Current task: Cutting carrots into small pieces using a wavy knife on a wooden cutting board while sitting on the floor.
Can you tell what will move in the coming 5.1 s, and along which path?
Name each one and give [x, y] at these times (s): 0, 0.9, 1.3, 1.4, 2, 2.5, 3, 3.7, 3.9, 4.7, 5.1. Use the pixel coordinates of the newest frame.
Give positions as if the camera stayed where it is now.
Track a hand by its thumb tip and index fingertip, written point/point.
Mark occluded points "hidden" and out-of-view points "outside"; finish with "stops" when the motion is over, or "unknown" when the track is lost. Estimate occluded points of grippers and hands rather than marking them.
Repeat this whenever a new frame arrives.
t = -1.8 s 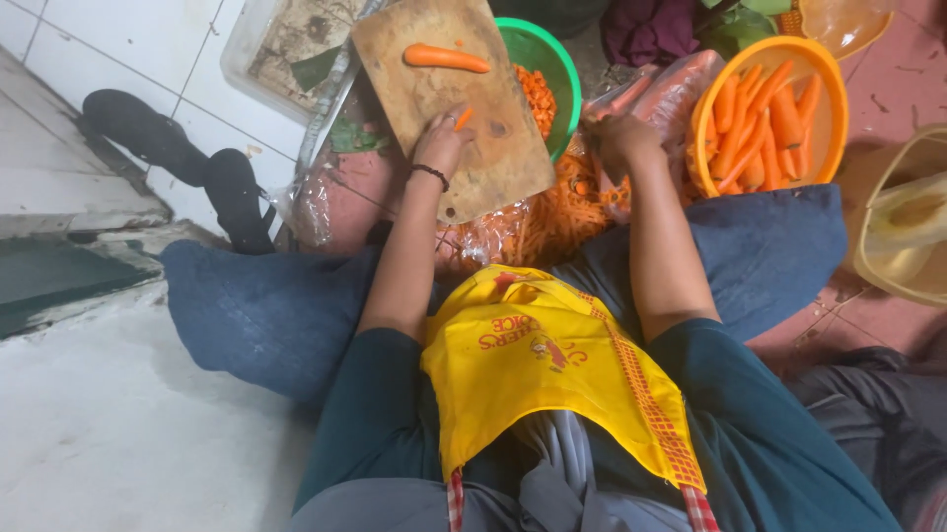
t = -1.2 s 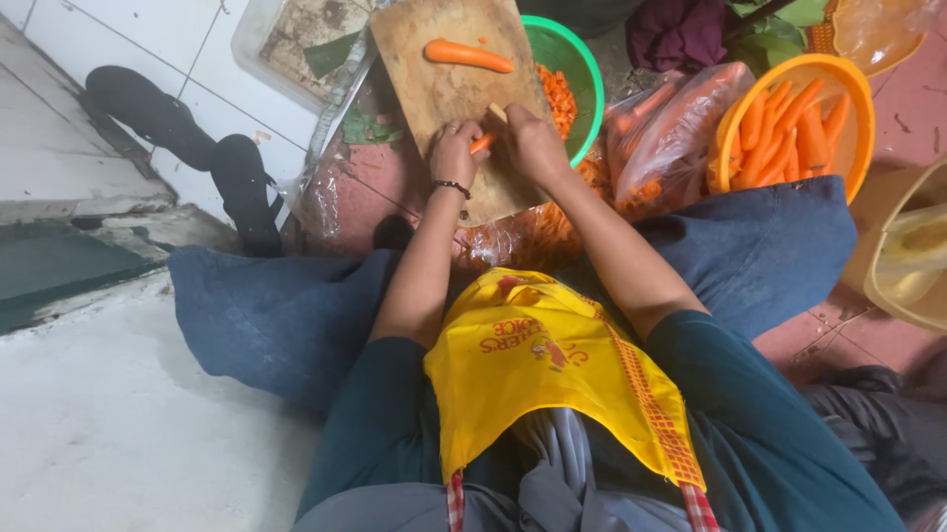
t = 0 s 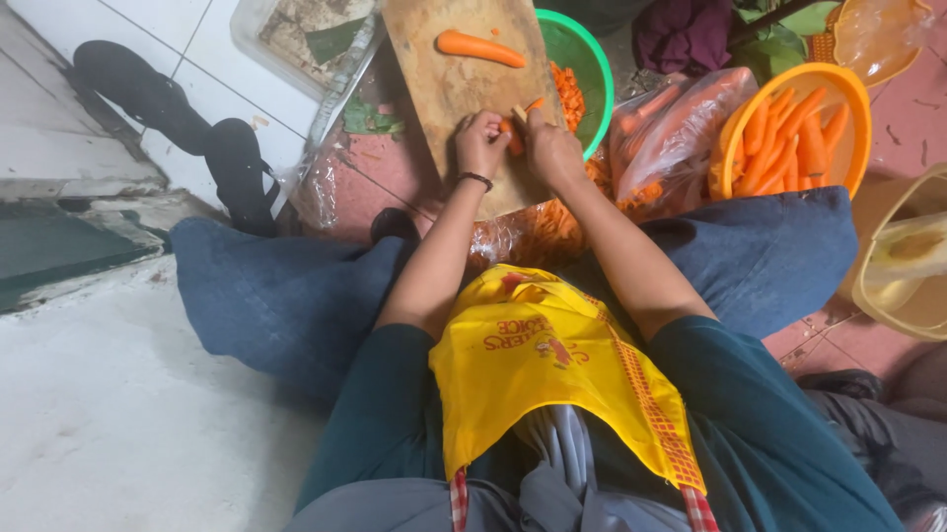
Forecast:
wooden cutting board: [475, 92] [511, 86] [507, 91] [497, 92] stops
wavy knife with wooden handle: [521, 121] [607, 105] [589, 118] [587, 119] [531, 120] [526, 115] [534, 116] [521, 114] [515, 119] [539, 108] [533, 113]
short thick carrot piece: [511, 136] [531, 137] [531, 137] [531, 137] [524, 144] [519, 128] [514, 125] [509, 136] [514, 138] [514, 128] [511, 137]
left hand: [506, 132]/[499, 120] [469, 112]/[438, 90] [458, 107]/[420, 90] [448, 108]/[405, 90] [520, 137]/[514, 126] [519, 136]/[516, 130] [525, 131]/[515, 118] [509, 132]/[506, 123] [509, 131]/[506, 124] [508, 137]/[503, 118] [513, 138]/[501, 118]
right hand: [530, 136]/[536, 126] [612, 98]/[612, 92] [593, 112]/[590, 105] [589, 113]/[593, 104] [536, 127]/[550, 124] [536, 126]/[545, 117] [535, 130]/[547, 119] [526, 122]/[539, 121] [525, 127]/[533, 120] [541, 116]/[556, 107] [534, 120]/[548, 116]

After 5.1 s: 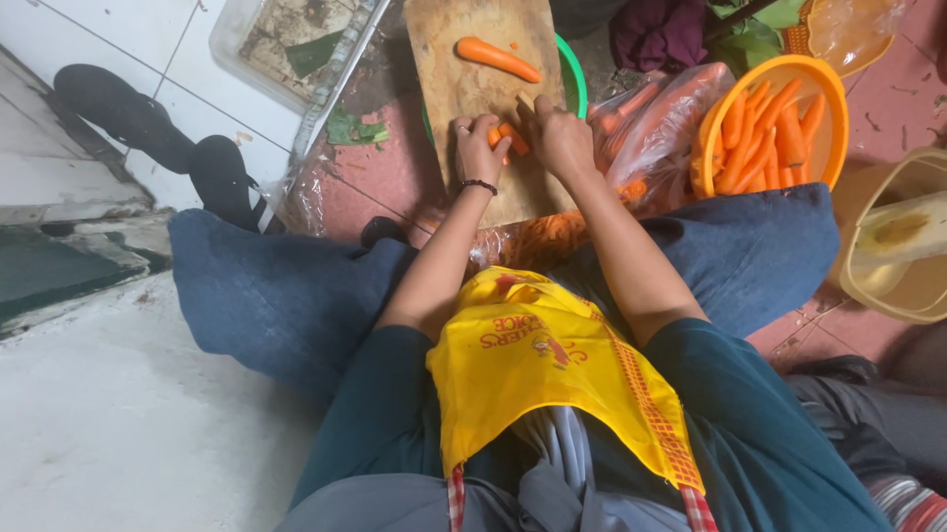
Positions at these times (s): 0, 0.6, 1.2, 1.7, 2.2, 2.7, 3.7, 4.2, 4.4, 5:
wavy knife with wooden handle: [527, 114] [504, 118] [548, 96] [551, 106] [534, 122] [529, 119] [530, 113] [524, 114] [519, 116] [513, 116]
short thick carrot piece: [507, 137] [508, 135] [508, 133] [505, 148] [521, 142] [527, 146] [521, 144] [518, 143] [516, 142] [511, 139]
left hand: [507, 139]/[495, 120] [501, 142]/[495, 127] [499, 137]/[502, 111] [487, 151]/[502, 131] [517, 157]/[512, 127] [516, 154]/[522, 128] [514, 156]/[518, 132] [511, 154]/[515, 131] [510, 143]/[515, 123] [505, 147]/[507, 132]
right hand: [528, 122]/[542, 116] [517, 135]/[522, 123] [549, 106]/[560, 97] [547, 107]/[563, 105] [542, 129]/[550, 121] [539, 125]/[545, 120] [533, 128]/[545, 120] [530, 126]/[541, 120] [526, 125]/[536, 118] [520, 128]/[531, 119]

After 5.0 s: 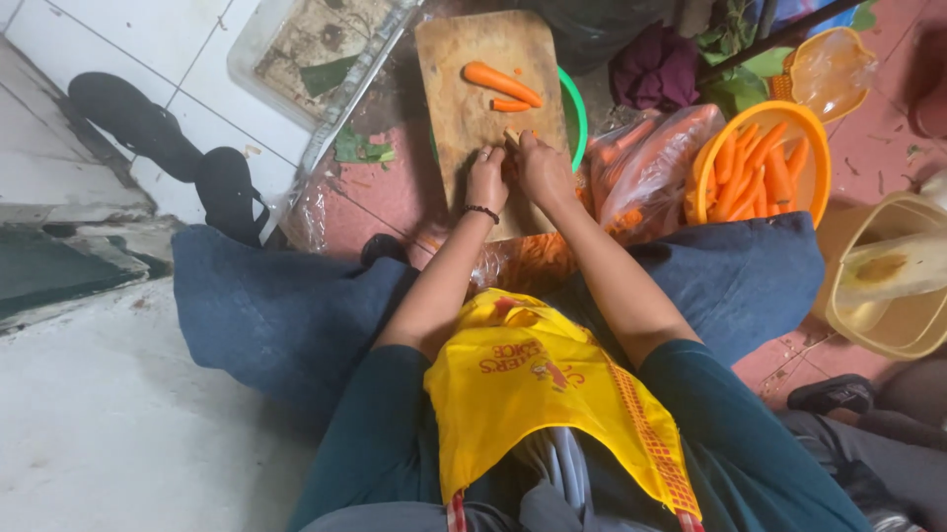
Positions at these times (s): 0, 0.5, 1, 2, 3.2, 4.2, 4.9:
wavy knife with wooden handle: [512, 143] [520, 137] [509, 139] [609, 136] [522, 144] [504, 135] [498, 137]
thin tapered carrot piece: [511, 105] [511, 105] [511, 105] [511, 105] [502, 156] hidden hidden
left hand: [503, 172]/[505, 158] [501, 168]/[502, 157] [498, 168]/[499, 156] [565, 157]/[552, 113] [496, 147]/[494, 135] [495, 145]/[491, 139] [487, 149]/[489, 133]
right hand: [519, 154]/[529, 147] [520, 149]/[533, 143] [515, 155]/[524, 149] [621, 129]/[608, 130] [527, 155]/[536, 145] [506, 145]/[517, 140] [503, 152]/[513, 140]

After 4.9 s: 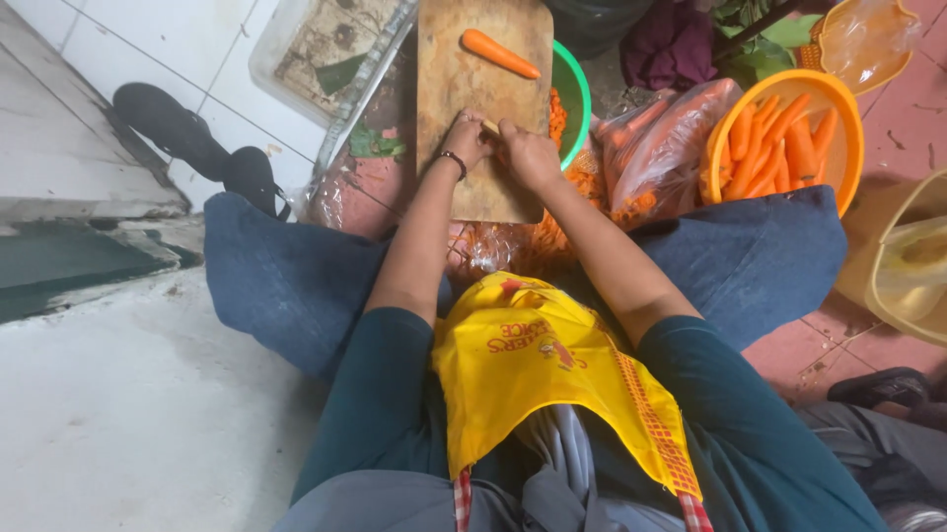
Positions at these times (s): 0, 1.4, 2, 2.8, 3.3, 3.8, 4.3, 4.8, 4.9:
wavy knife with wooden handle: [493, 132] [521, 136] [512, 136] [501, 135] [496, 146] [578, 119] [541, 122] [528, 126] [527, 124]
long peeled carrot: [500, 53] [500, 53] [500, 53] [500, 53] [500, 53] [501, 72] [471, 131] [487, 157] [488, 155]
left hand: [490, 148]/[490, 132] [500, 159]/[507, 145] [497, 157]/[503, 147] [495, 155]/[496, 149] [456, 132]/[460, 113] [497, 83]/[484, 44] [477, 136]/[488, 112] [511, 162]/[517, 142] [511, 162]/[517, 143]
right hand: [498, 145]/[507, 133] [525, 145]/[534, 138] [521, 149]/[528, 143] [513, 152]/[521, 144] [504, 158]/[516, 141] [578, 130]/[593, 124] [544, 135]/[559, 121] [533, 135]/[544, 127] [533, 136]/[543, 127]

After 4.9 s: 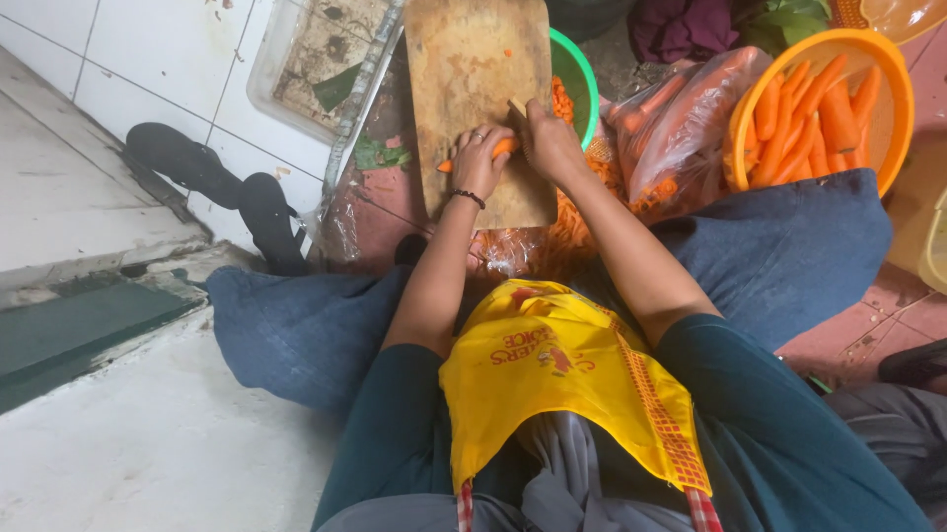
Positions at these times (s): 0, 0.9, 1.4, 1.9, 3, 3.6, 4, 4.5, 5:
wavy knife with wooden handle: [516, 117] [569, 166] [547, 103] [580, 84] [493, 106] [495, 98] [481, 101] [487, 109] [502, 102]
long peeled carrot: [479, 154] [471, 155] [477, 154] [479, 122] [498, 136] [500, 125] [502, 133] [498, 133] [493, 133]
left hand: [506, 157]/[509, 136] [348, 139]/[341, 134] [494, 152]/[507, 128] [473, 138]/[456, 118] [495, 152]/[488, 131] [497, 126]/[491, 119] [496, 121]/[493, 118] [499, 117]/[493, 114] [498, 143]/[490, 127]
right hand: [523, 128]/[533, 117] [578, 160]/[576, 147] [548, 130]/[553, 117] [576, 92]/[589, 81] [505, 117]/[508, 99] [506, 116]/[516, 106] [495, 112]/[502, 103] [504, 123]/[497, 96] [511, 118]/[510, 76]

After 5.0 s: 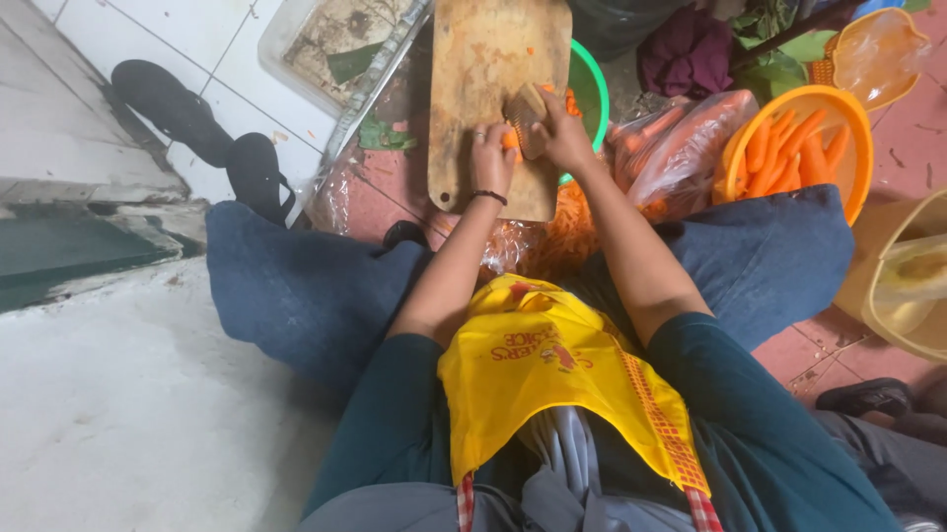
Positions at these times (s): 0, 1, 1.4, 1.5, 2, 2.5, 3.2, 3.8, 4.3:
wooden cutting board: [499, 103] [499, 103] [499, 103] [499, 103] [499, 103] [496, 101] [507, 116] [491, 128] [491, 128]
wavy knife with wooden handle: [527, 109] [505, 123] [505, 131] [507, 135] [496, 128] [531, 123] [603, 139] [557, 143] [539, 141]
long peeled carrot: [509, 139] [514, 160] [517, 156] [517, 155] [521, 149] [525, 144] [525, 144] [529, 158] [523, 166]
left hand: [515, 149]/[510, 132] [501, 150]/[497, 140] [500, 149]/[497, 141] [501, 149]/[497, 141] [493, 146]/[493, 137] [447, 117]/[416, 96] [482, 170]/[464, 146] [527, 156]/[539, 146] [522, 176]/[530, 153]
right hand: [533, 126]/[539, 86] [517, 134]/[525, 126] [514, 146]/[522, 138] [515, 146]/[525, 140] [512, 142]/[515, 132] [534, 131]/[551, 122] [606, 135]/[623, 129] [559, 147]/[574, 145] [545, 150]/[557, 147]

